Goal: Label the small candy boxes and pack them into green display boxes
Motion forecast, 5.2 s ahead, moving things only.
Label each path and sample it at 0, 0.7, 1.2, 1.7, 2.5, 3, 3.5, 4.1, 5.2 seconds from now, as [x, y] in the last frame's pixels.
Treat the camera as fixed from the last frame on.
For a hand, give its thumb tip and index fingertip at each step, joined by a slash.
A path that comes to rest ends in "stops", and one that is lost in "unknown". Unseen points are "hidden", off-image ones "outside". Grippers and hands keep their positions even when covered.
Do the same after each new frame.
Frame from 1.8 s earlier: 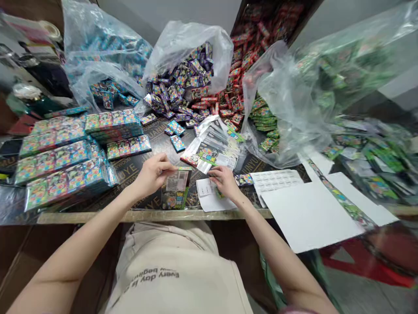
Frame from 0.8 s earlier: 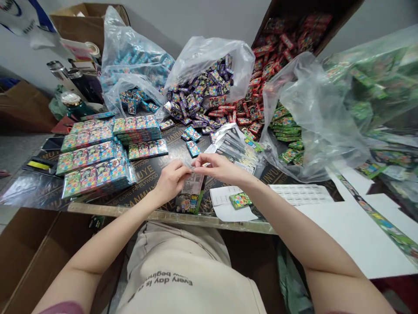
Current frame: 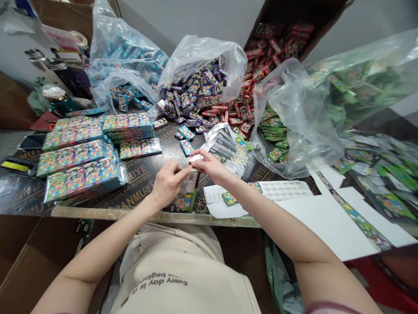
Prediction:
green and black display pack in clear sleeve: [185, 190] [169, 179] [178, 176] [173, 202] [174, 201] [173, 201] [177, 178] [145, 147] [143, 143]
green and black display pack in clear sleeve: [226, 164] [226, 164] [226, 164] [226, 164] [226, 164] [226, 164] [226, 164] [226, 163] [177, 179]
left hand: [184, 173]/[191, 167] [173, 198]/[181, 187] [178, 170]/[174, 166] [180, 179]/[178, 177] [176, 180]/[175, 181] [181, 179]/[174, 179] [177, 181]/[177, 177] [152, 152]/[159, 147] [173, 180]/[189, 179]
right hand: [190, 162]/[191, 156] [222, 186]/[221, 189] [212, 177]/[216, 163] [187, 177]/[190, 164] [174, 181]/[181, 179] [175, 177]/[180, 176] [188, 159]/[189, 149] [219, 167]/[221, 155] [178, 175]/[193, 154]

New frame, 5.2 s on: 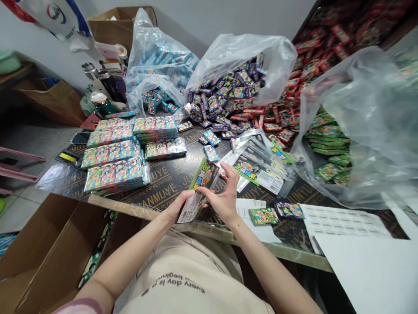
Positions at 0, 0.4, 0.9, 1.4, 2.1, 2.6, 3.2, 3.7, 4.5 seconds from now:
green and black display pack in clear sleeve: [199, 190] [194, 199] [201, 213] [198, 202] [201, 211] [199, 214] [207, 197] [210, 186] [209, 183]
left hand: [195, 190]/[212, 191] [193, 198]/[202, 182] [207, 209]/[215, 203] [206, 204]/[208, 186] [206, 211]/[212, 205] [210, 221]/[215, 204] [204, 189]/[195, 199] [206, 195]/[204, 193] [204, 199]/[200, 184]
right hand: [201, 184]/[219, 164] [211, 195]/[219, 194] [207, 204]/[203, 183] [204, 191]/[203, 174] [209, 204]/[204, 192] [211, 213]/[206, 201] [209, 182]/[205, 179] [213, 194]/[211, 184] [206, 203]/[208, 186]

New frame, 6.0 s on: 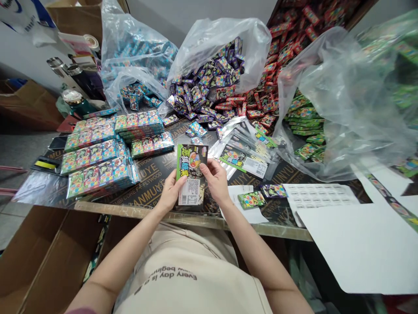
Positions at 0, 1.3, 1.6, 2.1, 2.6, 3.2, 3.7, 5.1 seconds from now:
green and black display pack in clear sleeve: [191, 175] [187, 196] [189, 200] [188, 196] [182, 181] [166, 185] [164, 186] [169, 186]
small blue candy box: [197, 141] [197, 141] [197, 141] [197, 141] [197, 141] [186, 162] [194, 179] [198, 184]
left hand: [189, 177]/[190, 171] [183, 191]/[185, 190] [185, 195]/[187, 190] [179, 193]/[187, 190] [164, 168]/[166, 165] [180, 162]/[178, 157] [190, 179]/[183, 160] [188, 199]/[188, 163]
right hand: [200, 163]/[198, 162] [200, 191]/[195, 184] [200, 191]/[193, 187] [203, 190]/[197, 184] [187, 158]/[183, 145] [184, 169]/[189, 151] [195, 193]/[196, 166] [200, 197]/[193, 176]

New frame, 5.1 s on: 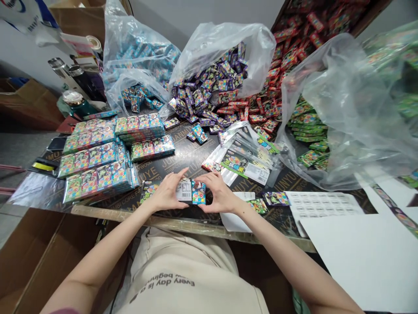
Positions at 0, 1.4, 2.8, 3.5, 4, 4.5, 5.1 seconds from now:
green and black display pack in clear sleeve: [168, 192] [170, 196] [177, 194] [172, 191] [171, 190] [165, 191] [168, 191]
small purple candy box: [191, 137] [190, 138] [203, 195] hidden hidden hidden hidden
small red candy box: hidden hidden hidden hidden [272, 122] [187, 184] [205, 181]
left hand: [187, 206]/[188, 168] [196, 199]/[195, 178] [184, 207]/[189, 174] [183, 197]/[187, 173] [184, 200]/[187, 174] [191, 173]/[194, 172] [187, 189]/[186, 178]
right hand: [200, 204]/[193, 182] [191, 145]/[187, 128] [200, 209]/[206, 178] [260, 127]/[261, 122] [265, 122]/[269, 119] [188, 198]/[186, 176] [202, 190]/[204, 167]

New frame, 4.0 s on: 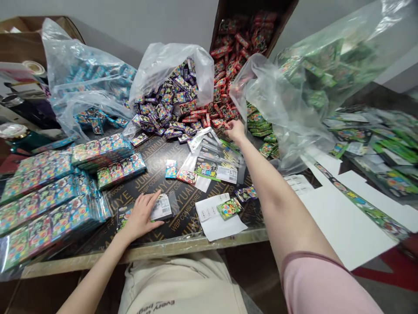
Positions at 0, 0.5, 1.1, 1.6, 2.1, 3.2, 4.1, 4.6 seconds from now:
green and black display pack in clear sleeve: [145, 214] [134, 220] [140, 217] [147, 214] [147, 211] [148, 212] [139, 221] [148, 215]
small red candy box: [228, 126] [157, 206] [175, 197] [175, 208] hidden hidden hidden hidden
small green candy box: hidden hidden hidden hidden hidden [257, 140] [165, 233] [183, 201]
left hand: [162, 220]/[160, 192] [158, 194]/[163, 191] [158, 211]/[158, 197] [161, 223]/[158, 189] [166, 214]/[160, 187] [170, 214]/[164, 189] [164, 224]/[156, 199] [159, 225]/[156, 191]
right hand: [222, 127]/[225, 124] [160, 221]/[154, 198] [175, 207]/[171, 184] [172, 225]/[169, 193] [226, 152]/[228, 146] [246, 147]/[260, 124] [169, 252]/[163, 219] [178, 213]/[181, 187]

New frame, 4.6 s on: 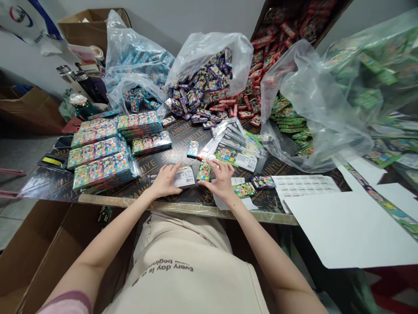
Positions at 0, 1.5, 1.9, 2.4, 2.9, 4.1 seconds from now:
green and black display pack in clear sleeve: [172, 179] [188, 180] stops
left hand: [179, 189]/[182, 161] [185, 162]/[183, 158] [186, 161]/[186, 161] [189, 164]/[192, 166] [188, 165]/[191, 166] [189, 166]/[185, 169]
right hand: [198, 181]/[205, 160] [198, 160]/[198, 158] [197, 159]/[198, 159] [225, 177]/[220, 176] [236, 178]/[235, 181] [182, 165]/[188, 160]

